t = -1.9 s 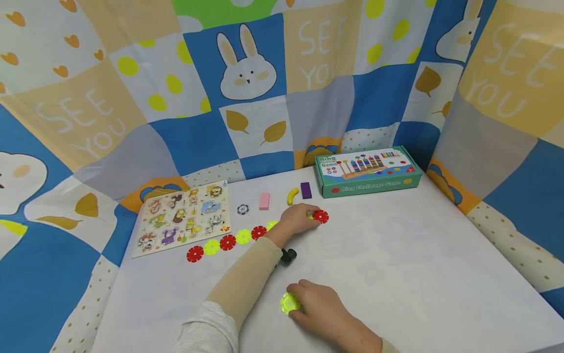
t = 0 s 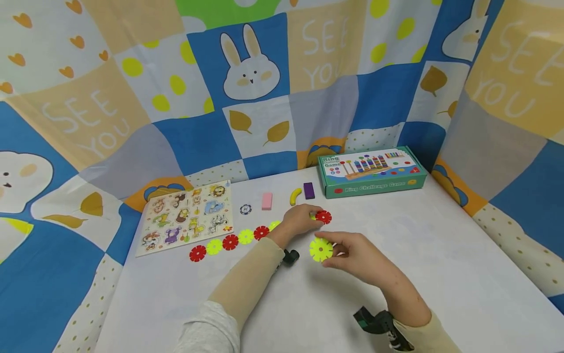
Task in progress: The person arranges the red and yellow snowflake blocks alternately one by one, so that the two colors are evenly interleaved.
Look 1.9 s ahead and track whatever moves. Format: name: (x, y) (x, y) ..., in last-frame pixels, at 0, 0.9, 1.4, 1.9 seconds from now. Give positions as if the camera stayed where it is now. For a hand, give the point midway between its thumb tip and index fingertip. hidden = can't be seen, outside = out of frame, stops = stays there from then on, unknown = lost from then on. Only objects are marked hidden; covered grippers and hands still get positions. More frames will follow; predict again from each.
yellow snowflake block: (321, 249) (345, 208) (340, 211) (340, 211)
right hand: (319, 251) (348, 207) (343, 210) (344, 213)

